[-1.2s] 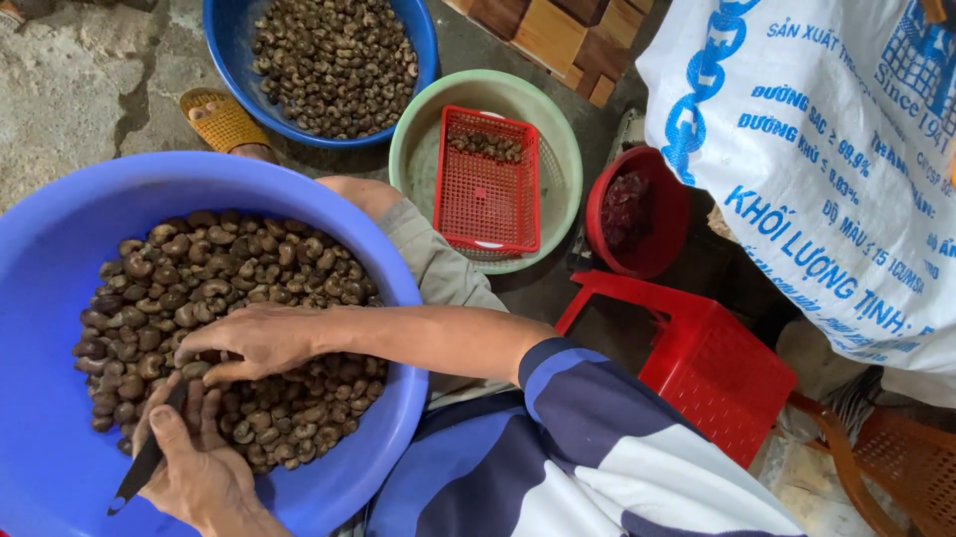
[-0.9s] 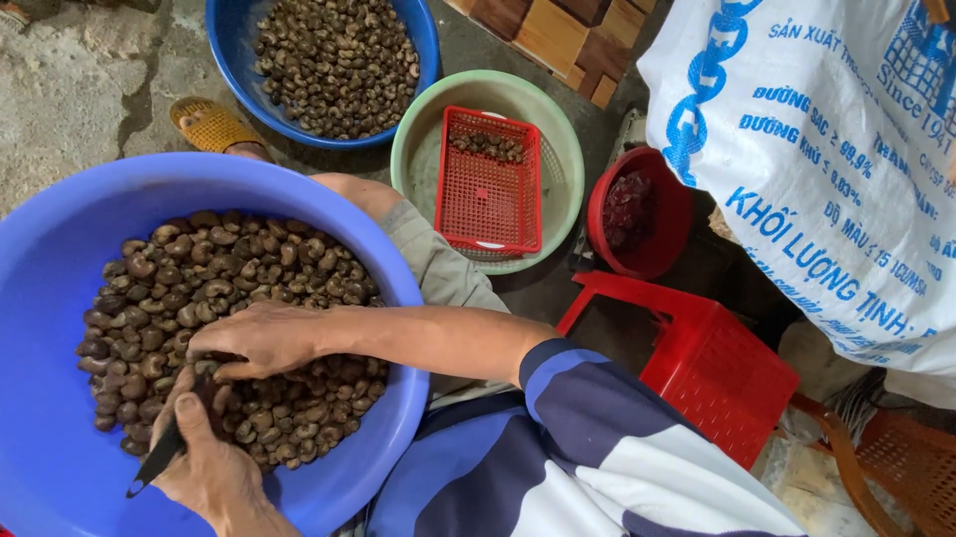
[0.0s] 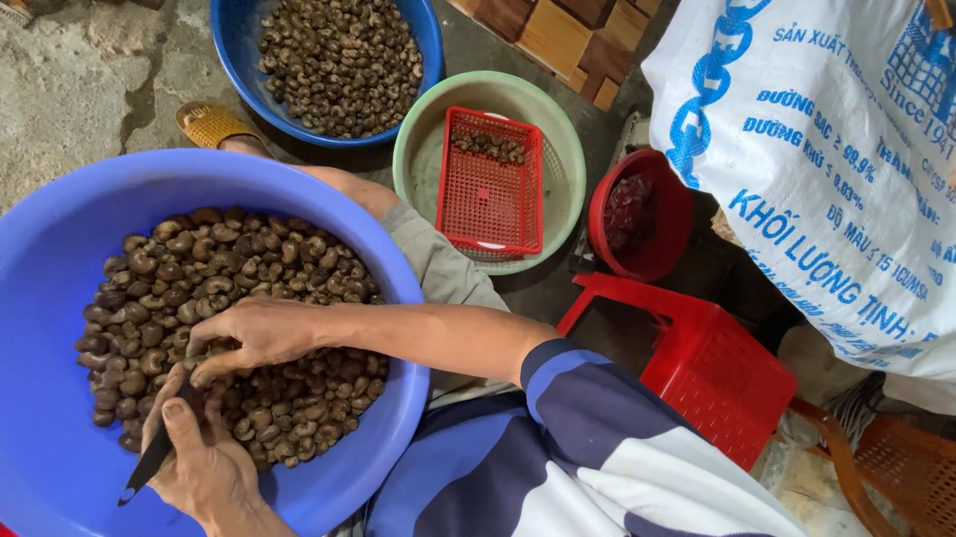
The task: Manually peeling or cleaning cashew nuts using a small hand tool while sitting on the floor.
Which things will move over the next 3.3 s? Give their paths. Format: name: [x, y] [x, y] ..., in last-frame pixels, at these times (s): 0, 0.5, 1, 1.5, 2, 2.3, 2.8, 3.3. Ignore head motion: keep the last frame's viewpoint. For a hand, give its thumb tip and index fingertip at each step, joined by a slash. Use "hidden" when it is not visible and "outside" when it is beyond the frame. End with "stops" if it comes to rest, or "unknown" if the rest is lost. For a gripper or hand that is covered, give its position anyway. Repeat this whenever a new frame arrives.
small black peeling knife: [158, 443] [145, 459] [159, 461] [152, 468] [158, 467] [164, 455] [185, 433] [187, 427]
left hand: [166, 407]/[171, 391] [151, 415]/[156, 402] [168, 422]/[174, 402] [139, 436]/[148, 407] [139, 434]/[151, 404] [151, 425]/[159, 394] [178, 399]/[192, 368] [186, 395]/[200, 366]
right hand: [203, 382]/[201, 363] [204, 379]/[183, 355] [443, 184]/[454, 167] [309, 179]/[295, 167] [251, 365]/[234, 357] [224, 366]/[233, 341] [211, 357]/[202, 350] [215, 373]/[197, 356]

